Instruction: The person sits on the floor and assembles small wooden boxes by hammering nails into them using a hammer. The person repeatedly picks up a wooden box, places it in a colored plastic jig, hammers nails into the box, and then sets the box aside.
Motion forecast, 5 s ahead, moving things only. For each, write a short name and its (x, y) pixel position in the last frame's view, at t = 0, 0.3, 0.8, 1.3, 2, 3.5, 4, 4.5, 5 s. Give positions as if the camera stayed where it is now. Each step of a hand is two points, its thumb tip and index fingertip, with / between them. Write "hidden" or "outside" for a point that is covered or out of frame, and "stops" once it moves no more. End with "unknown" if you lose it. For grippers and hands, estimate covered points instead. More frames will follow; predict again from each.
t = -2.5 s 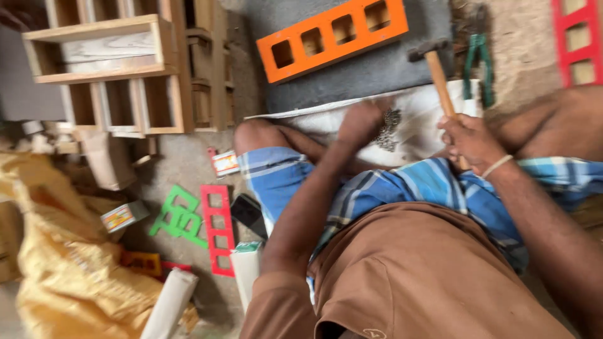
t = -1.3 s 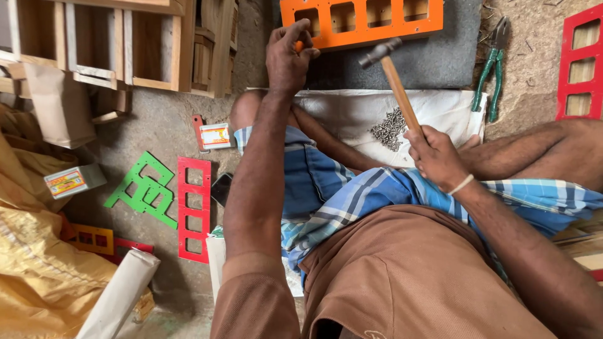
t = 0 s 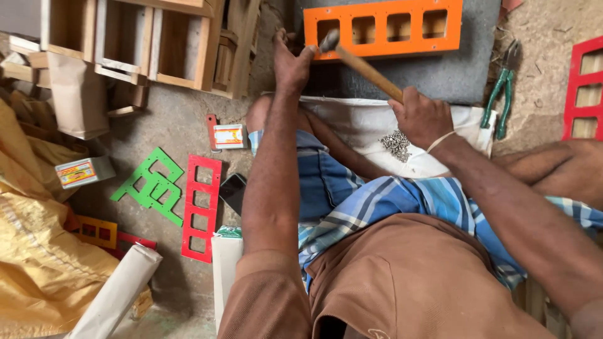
wooden-handled hammer: (366, 70) (445, 100) (484, 121) (433, 92) (392, 77) (430, 94) (439, 91) (437, 99) (440, 92)
wooden box with orange panel: (382, 30) (380, 31) outside (378, 35) (384, 36) (352, 36) (352, 36) (352, 36) (344, 39)
left hand: (314, 42)/(283, 21) (362, 49)/(343, 5) outside (323, 59)/(296, 31) (315, 59)/(301, 24) (397, 140)/(402, 132) (409, 124)/(416, 112) (384, 55)/(393, 33) (388, 64)/(390, 41)
right hand: (393, 101)/(406, 93) (447, 148)/(451, 147) (459, 162)/(457, 170) (437, 141)/(439, 141) (406, 123)/(414, 120) (427, 128)/(420, 135) (434, 128)/(425, 133) (433, 133)/(421, 141) (439, 133)/(437, 145)

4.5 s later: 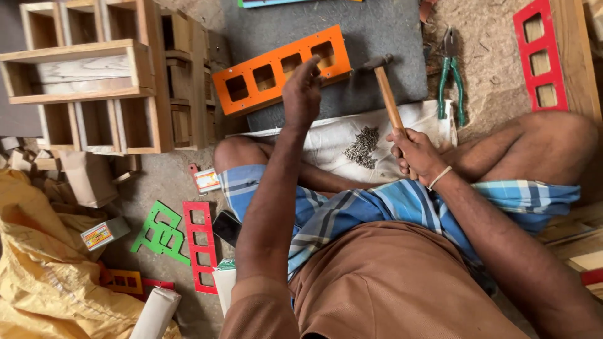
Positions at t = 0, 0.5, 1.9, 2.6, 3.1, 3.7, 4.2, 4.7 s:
wooden-handled hammer: (389, 100) (387, 94) (405, 96) (401, 108) (406, 108) (397, 112) (348, 106) (470, 110)
wooden box with orange panel: (282, 72) (280, 73) (286, 69) (324, 53) (324, 53) (324, 53) (328, 54) (329, 56)
left hand: (323, 75)/(322, 56) (333, 80)/(326, 60) (279, 92)/(253, 49) (324, 97)/(322, 74) (372, 151)/(375, 133) (291, 96)/(277, 78) (302, 96)/(283, 77) (292, 104)/(265, 63)
right hand: (394, 133)/(387, 141) (395, 133)/(400, 143) (418, 149)/(417, 164) (402, 141)/(401, 149) (405, 145)/(411, 154) (408, 147)/(402, 155) (372, 147)/(380, 143) (406, 148)/(405, 139)

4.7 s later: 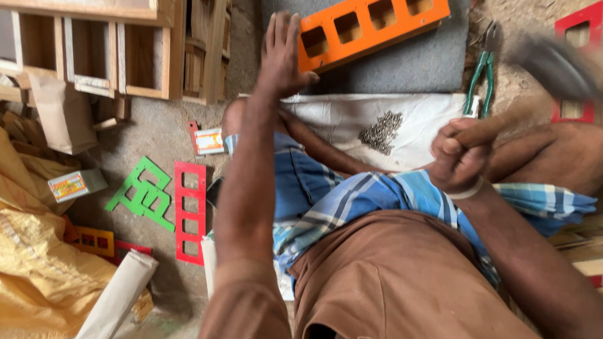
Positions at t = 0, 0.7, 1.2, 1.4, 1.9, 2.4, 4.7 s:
wooden-handled hammer: (523, 105) (404, 56) (447, 123) (464, 150) stops
wooden box with orange panel: (367, 24) (371, 23) (447, 97) (521, 178) outside hidden hidden
open wooden box: (85, 7) (85, 7) (85, 7) (85, 7) (85, 7) (85, 7) (345, 30)
left hand: (313, 72)/(295, 18) (311, 68)/(303, 18) (422, 202)/(455, 195) (396, 179)/(406, 154) (344, 131)/(337, 91) (179, 58)/(120, 15) (339, 35)/outside
right hand: (440, 137)/(440, 127) (413, 116)/(425, 119) (413, 109)/(428, 85) (518, 198)/(544, 155) unknown

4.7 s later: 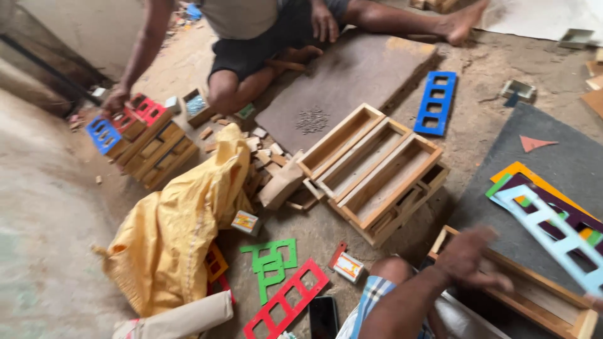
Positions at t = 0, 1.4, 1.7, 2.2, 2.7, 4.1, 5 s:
open wooden box: (516, 287) (494, 267) (490, 263) stops
left hand: (508, 286)/(490, 234) (429, 255)/(431, 234) (447, 261)/(427, 226) outside outside (528, 308)/(541, 294) (534, 317)/(540, 297)

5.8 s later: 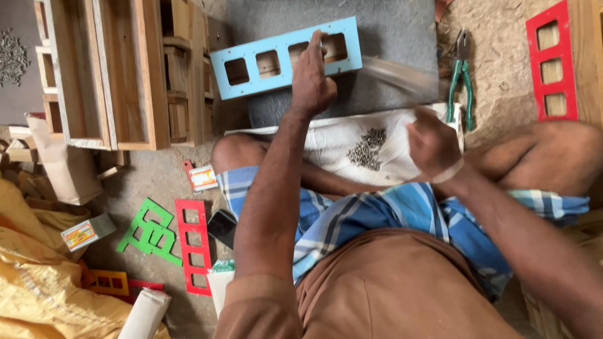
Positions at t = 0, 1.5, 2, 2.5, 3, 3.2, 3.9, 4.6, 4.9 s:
wooden-handled hammer: (407, 87) (424, 100) (424, 123) (392, 115) (349, 107) (347, 101) (423, 106) (393, 88) (450, 118)
open wooden box: (287, 62) (344, 48) stops
light blue four-hole panel: (286, 58) (342, 42) stops
left hand: (319, 82)/(316, 32) (382, 146)/(383, 136) (350, 123)/(357, 111) (304, 89)/(293, 70) (306, 90)/(297, 75) (307, 89)/(295, 70) (289, 96)/(282, 56) (289, 97)/(282, 55) (348, 83)/(344, 17)
right hand: (406, 117)/(416, 112) (401, 114)/(405, 122) (426, 149)/(418, 153) (406, 155)/(400, 163) (370, 142)/(382, 140) (375, 138)/(389, 139) (389, 134)/(393, 122) (405, 138)/(414, 136) (448, 158)/(445, 168)

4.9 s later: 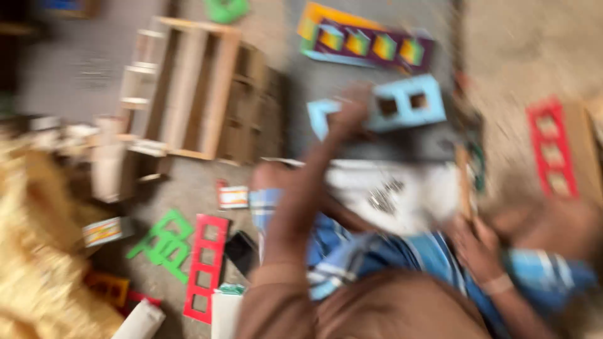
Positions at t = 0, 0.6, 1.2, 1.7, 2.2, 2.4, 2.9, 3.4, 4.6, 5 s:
wooden-handled hammer: (464, 181) (455, 173) (464, 161) (414, 149) (429, 154) (425, 157) (426, 168) (423, 152) (440, 142) (421, 187)
open wooden box: (377, 112) (334, 120) (338, 117) (337, 113) (336, 115) (336, 115) (336, 115) (330, 118) stops
light blue four-hole panel: (377, 107) (334, 115) (339, 111) (336, 108) (336, 109) (336, 109) (336, 109) (330, 115) stops
left hand: (375, 140)/(379, 89) (350, 129)/(314, 127) (309, 140)/(305, 100) (318, 131)/(315, 93) (394, 194)/(405, 182) (395, 184)/(402, 171) (371, 127)/(370, 112) (377, 132)/(373, 116) (362, 134)/(368, 95) (291, 143)/(292, 98)
right hand: (460, 218)/(457, 227) (454, 208)/(449, 219) (456, 191)/(446, 198) (415, 181)/(412, 190) (424, 178)/(425, 186) (424, 186)/(426, 195) (425, 195)/(419, 201) (429, 192)/(436, 196) (443, 180)/(456, 176) (426, 219)/(427, 228)

